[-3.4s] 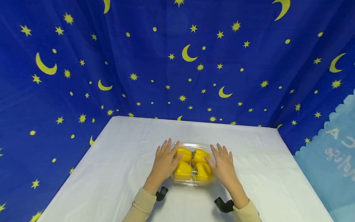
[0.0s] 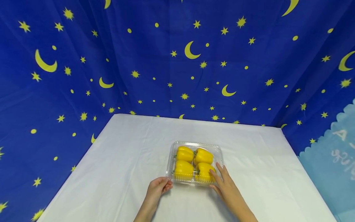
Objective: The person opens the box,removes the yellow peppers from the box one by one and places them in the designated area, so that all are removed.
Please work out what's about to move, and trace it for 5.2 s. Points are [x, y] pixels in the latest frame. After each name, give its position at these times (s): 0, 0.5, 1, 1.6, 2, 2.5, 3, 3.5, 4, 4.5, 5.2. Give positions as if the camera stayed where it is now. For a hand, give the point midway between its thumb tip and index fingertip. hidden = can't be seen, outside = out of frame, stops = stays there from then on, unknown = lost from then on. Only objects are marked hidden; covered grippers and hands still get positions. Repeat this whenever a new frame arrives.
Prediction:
clear plastic clamshell box: [195, 163] [194, 163] [195, 162] [196, 159] [196, 154] [196, 151] [195, 151] [195, 153] stops
left hand: [169, 181] [169, 180] [168, 179] [167, 174] [170, 172] stops
right hand: [209, 179] [208, 178] [211, 170] [223, 144] [224, 132] [220, 124] [216, 129] [215, 135] [215, 137] [223, 137] [226, 143]

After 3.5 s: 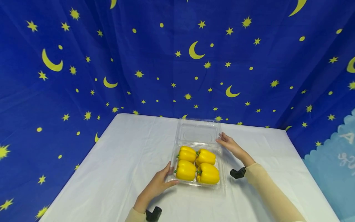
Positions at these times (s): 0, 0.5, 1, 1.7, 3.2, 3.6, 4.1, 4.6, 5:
yellow bell pepper: [206, 157] [206, 157] [206, 157] [206, 157] [206, 157] [206, 157] [205, 156] [207, 152] [210, 149]
right hand: [218, 136] [218, 138] [227, 139] [230, 144] [206, 155] [205, 157] [206, 155] [207, 151] [210, 148]

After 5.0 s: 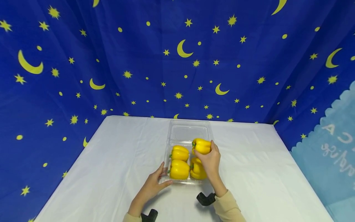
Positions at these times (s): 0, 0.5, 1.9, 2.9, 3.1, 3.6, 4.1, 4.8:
yellow bell pepper: [202, 147] [207, 144] [223, 142] [229, 144] [229, 144] [228, 146] [228, 151] [230, 154]
right hand: [202, 146] [208, 143] [224, 141] [230, 142] [230, 143] [230, 145] [230, 148] [232, 151]

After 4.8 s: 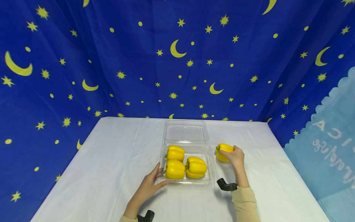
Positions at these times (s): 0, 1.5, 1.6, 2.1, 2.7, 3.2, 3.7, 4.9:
right hand: [227, 149] [223, 143] [222, 143] [213, 146] [203, 153] [197, 158] [195, 163] [195, 165]

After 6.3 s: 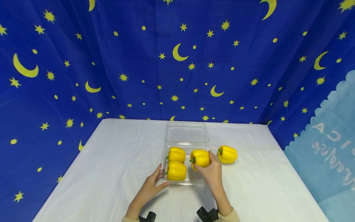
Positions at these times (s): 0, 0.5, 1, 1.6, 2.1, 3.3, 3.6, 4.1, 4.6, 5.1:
yellow bell pepper: [200, 160] [206, 155] [212, 153] [221, 152] [228, 151] [241, 149] [245, 149] [248, 149] [250, 149] [251, 151]
right hand: [201, 158] [207, 155] [214, 153] [223, 152] [229, 151] [243, 149] [247, 149] [250, 148] [252, 149] [254, 150]

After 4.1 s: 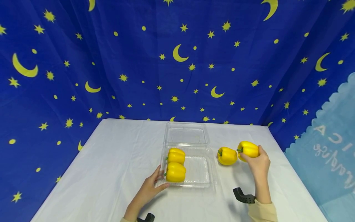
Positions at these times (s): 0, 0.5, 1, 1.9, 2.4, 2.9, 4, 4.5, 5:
right hand: [251, 150] [253, 151] [254, 152] [251, 156] [249, 157] [250, 157] [253, 157] [249, 157] [242, 156]

